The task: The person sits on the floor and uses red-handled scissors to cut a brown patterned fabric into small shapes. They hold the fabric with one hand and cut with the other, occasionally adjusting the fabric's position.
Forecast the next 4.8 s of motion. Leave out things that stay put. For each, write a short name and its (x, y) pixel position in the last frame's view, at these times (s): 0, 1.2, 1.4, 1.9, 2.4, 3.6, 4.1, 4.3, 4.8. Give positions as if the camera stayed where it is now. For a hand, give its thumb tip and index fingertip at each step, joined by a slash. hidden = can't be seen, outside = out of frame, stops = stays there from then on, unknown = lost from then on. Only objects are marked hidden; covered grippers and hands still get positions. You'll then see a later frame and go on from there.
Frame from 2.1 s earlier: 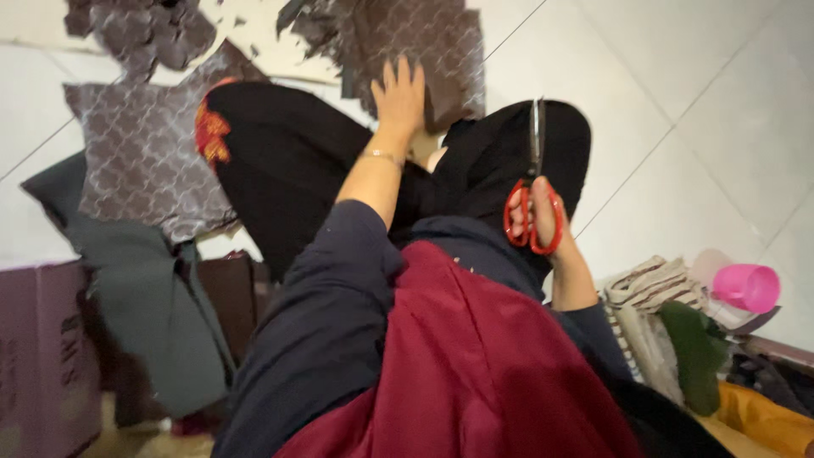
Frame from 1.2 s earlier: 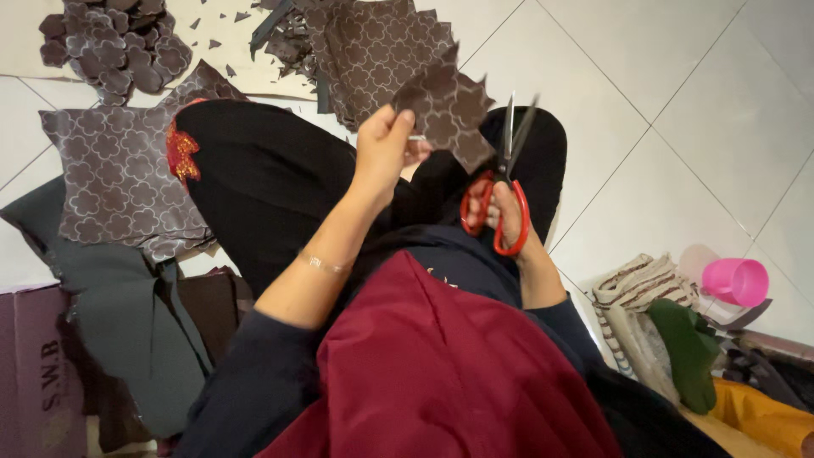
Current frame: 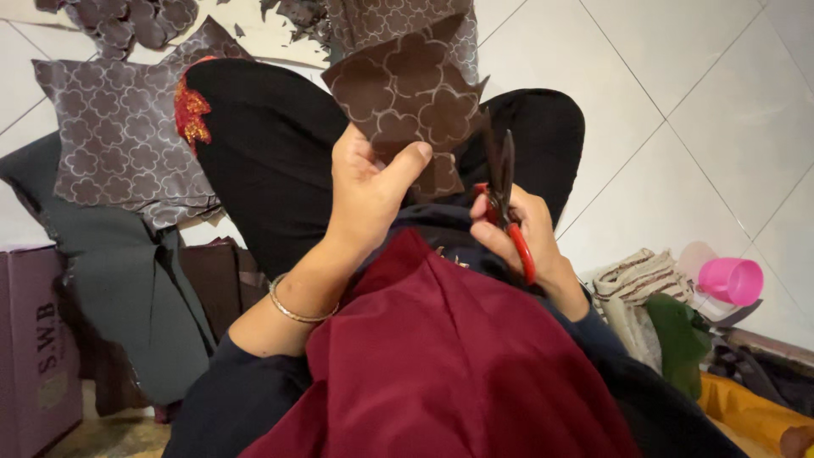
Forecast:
red-handled scissors: (500, 207) (501, 237) (501, 237) (507, 242) (508, 242) (509, 238) (511, 238) (514, 237) (519, 228)
brown flower-patterned fabric piece: (410, 102) (462, 102) (463, 105) (467, 109) (476, 111) (484, 113) (488, 114) (489, 117) (497, 119)
left hand: (425, 146)/(420, 113) (443, 182)/(437, 112) (445, 185)/(439, 114) (443, 190)/(442, 117) (444, 192)/(453, 111) (450, 194)/(455, 108) (452, 193)/(461, 110) (452, 194)/(463, 112) (456, 198)/(476, 110)
right hand: (475, 228)/(479, 212) (484, 266)/(493, 247) (485, 270)/(497, 249) (494, 280)/(518, 255) (500, 277)/(502, 254) (507, 275)/(505, 256) (502, 273)/(519, 253) (503, 272)/(523, 250) (509, 263)/(521, 235)

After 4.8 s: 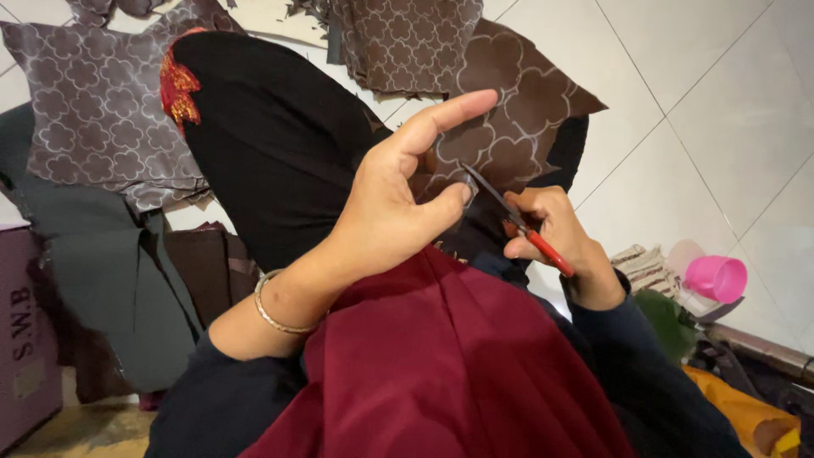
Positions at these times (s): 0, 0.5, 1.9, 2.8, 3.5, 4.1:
brown flower-patterned fabric piece: (509, 112) (517, 119) (491, 67) (500, 107) (520, 138) (527, 136)
left hand: (462, 193)/(487, 102) (465, 195)/(499, 101) (440, 115)/(442, 87) (451, 145)/(469, 90) (470, 175)/(493, 111) (483, 181)/(496, 105)
right hand: (508, 258)/(519, 229) (526, 253)/(545, 225) (504, 252)/(488, 240) (531, 248)/(522, 254) (544, 257)/(511, 264) (533, 255)/(496, 254)

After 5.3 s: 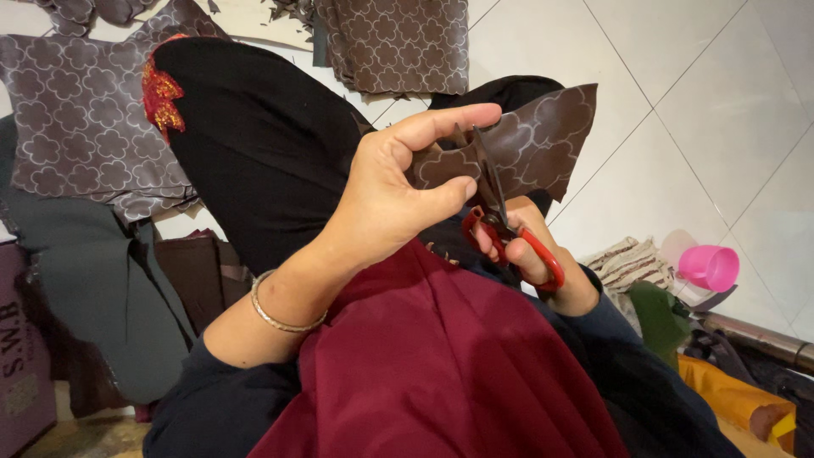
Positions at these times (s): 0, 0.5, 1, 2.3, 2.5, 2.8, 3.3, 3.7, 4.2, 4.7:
red-handled scissors: (497, 216) (504, 220) (494, 206) (487, 206) (486, 203) (483, 200) (481, 200) (483, 201) (483, 199) (532, 162)
brown flower-patterned fabric piece: (515, 145) (510, 148) (492, 148) (483, 148) (482, 146) (482, 146) (482, 141) (478, 142) (440, 147) (461, 171)
left hand: (468, 184)/(493, 113) (468, 179)/(497, 111) (462, 152)/(444, 77) (453, 155)/(450, 60) (456, 154)/(452, 60) (462, 153)/(448, 69) (463, 154)/(447, 72) (463, 155)/(448, 78) (461, 161)/(457, 71) (473, 186)/(469, 157)
right hand: (525, 252)/(494, 252) (530, 248)/(501, 247) (517, 243)/(488, 237) (510, 240)/(485, 242) (509, 239)/(483, 241) (503, 235)/(478, 241) (497, 233)/(473, 240) (501, 232)/(478, 243) (505, 231)/(481, 241) (485, 197)/(473, 179)

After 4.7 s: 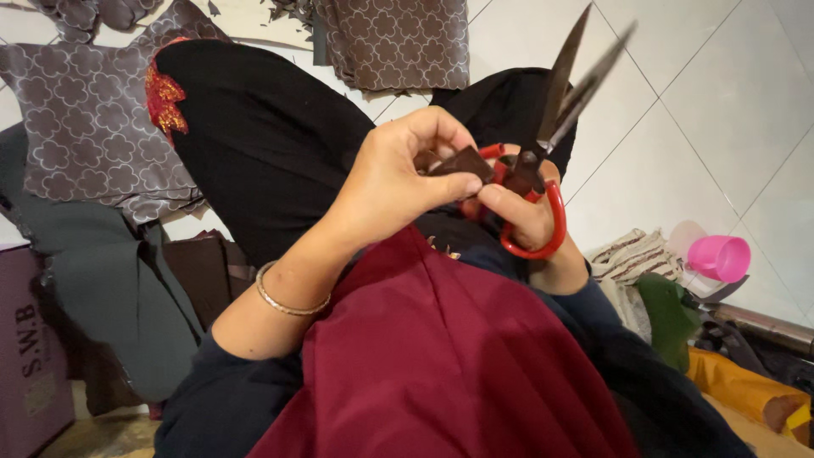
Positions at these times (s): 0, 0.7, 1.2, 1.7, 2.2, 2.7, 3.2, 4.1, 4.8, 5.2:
red-handled scissors: (534, 155) (488, 165) (474, 182) (476, 183) (480, 186) (485, 191) (484, 188) (491, 189) stops
brown flower-patterned fabric piece: (463, 165) (435, 134) (447, 145) (449, 148) (453, 149) (453, 153) (446, 150) (456, 153) stops
left hand: (475, 180)/(470, 151) (441, 136)/(443, 126) (451, 149)/(446, 141) (453, 151)/(443, 145) (457, 152)/(445, 146) (458, 156)/(451, 146) (451, 150)/(441, 143) (463, 154)/(455, 147) (466, 151)/(455, 146) (464, 146)/(455, 142)
right hand: (488, 191)/(475, 173) (481, 198)/(455, 174) (479, 224)/(443, 185) (493, 224)/(455, 205) (499, 225)/(457, 204) (509, 228)/(460, 199) (509, 232)/(460, 209) (519, 236)/(467, 211) (522, 233)/(470, 205) (517, 224)/(466, 199)

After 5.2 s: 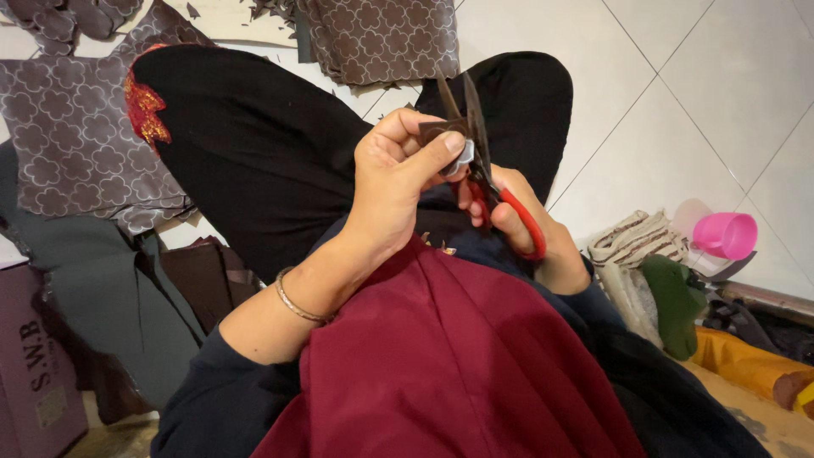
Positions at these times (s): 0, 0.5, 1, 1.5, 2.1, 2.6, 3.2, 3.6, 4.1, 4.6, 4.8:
red-handled scissors: (485, 177) (485, 178) (455, 188) (503, 184) (474, 184) (518, 161) (560, 132) (546, 122) (551, 132) (513, 212) (504, 212)
brown flower-patterned fabric piece: (448, 142) (449, 145) (420, 163) (402, 146) (398, 152) (458, 192) (483, 167) (478, 161) (451, 118) (436, 100) (446, 104)
left hand: (453, 139)/(444, 135) (456, 143)/(447, 138) (429, 158)/(423, 150) (396, 134)/(387, 123) (445, 187)/(446, 186) (446, 170)/(448, 162) (452, 173)/(453, 178) (451, 166)/(454, 147) (436, 148)/(442, 116) (423, 129)/(425, 93) (430, 130)/(434, 96)
right hand: (512, 216)/(461, 191) (503, 214)/(458, 192) (458, 223)/(443, 212) (474, 216)/(479, 184) (456, 206)/(463, 187) (475, 189)/(483, 168) (501, 156)/(510, 137) (494, 148)/(503, 128) (512, 166)/(515, 147) (493, 240)/(507, 224) (487, 245)/(504, 228)

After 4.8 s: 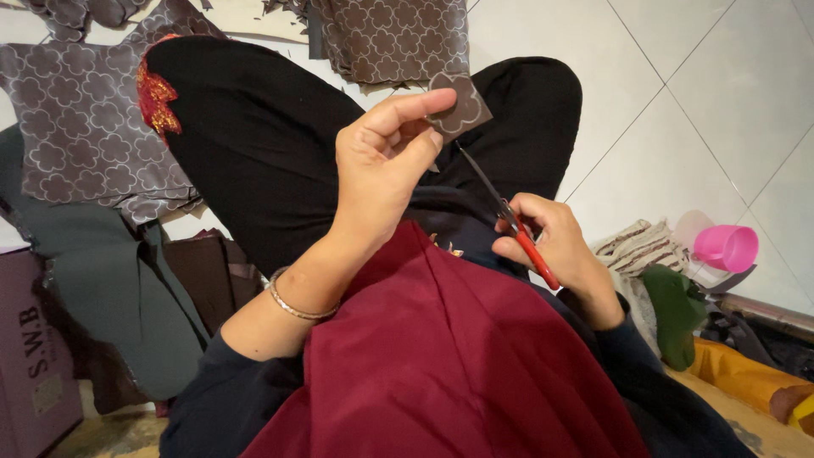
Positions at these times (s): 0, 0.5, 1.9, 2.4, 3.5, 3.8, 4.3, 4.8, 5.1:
red-handled scissors: (509, 216) (514, 219) (528, 224) (529, 221) (526, 223) (525, 223) (531, 208) (558, 112) (572, 94)
brown flower-patterned fabric piece: (458, 106) (470, 109) (491, 130) (494, 125) (493, 125) (489, 123) (444, 68) (481, 102) (497, 101)
left hand: (440, 131)/(446, 97) (449, 151)/(454, 101) (462, 169)/(479, 129) (467, 167)/(481, 126) (464, 166)/(483, 125) (464, 163)/(482, 117) (436, 132)/(435, 73) (458, 133)/(466, 103) (433, 137)/(445, 114)
right hand: (491, 248)/(508, 232) (493, 252)/(511, 234) (509, 262)/(532, 235) (510, 263)/(532, 236) (513, 264)/(529, 249) (510, 265)/(534, 250) (517, 246)/(524, 230) (497, 141)/(509, 128) (506, 122)/(515, 114)

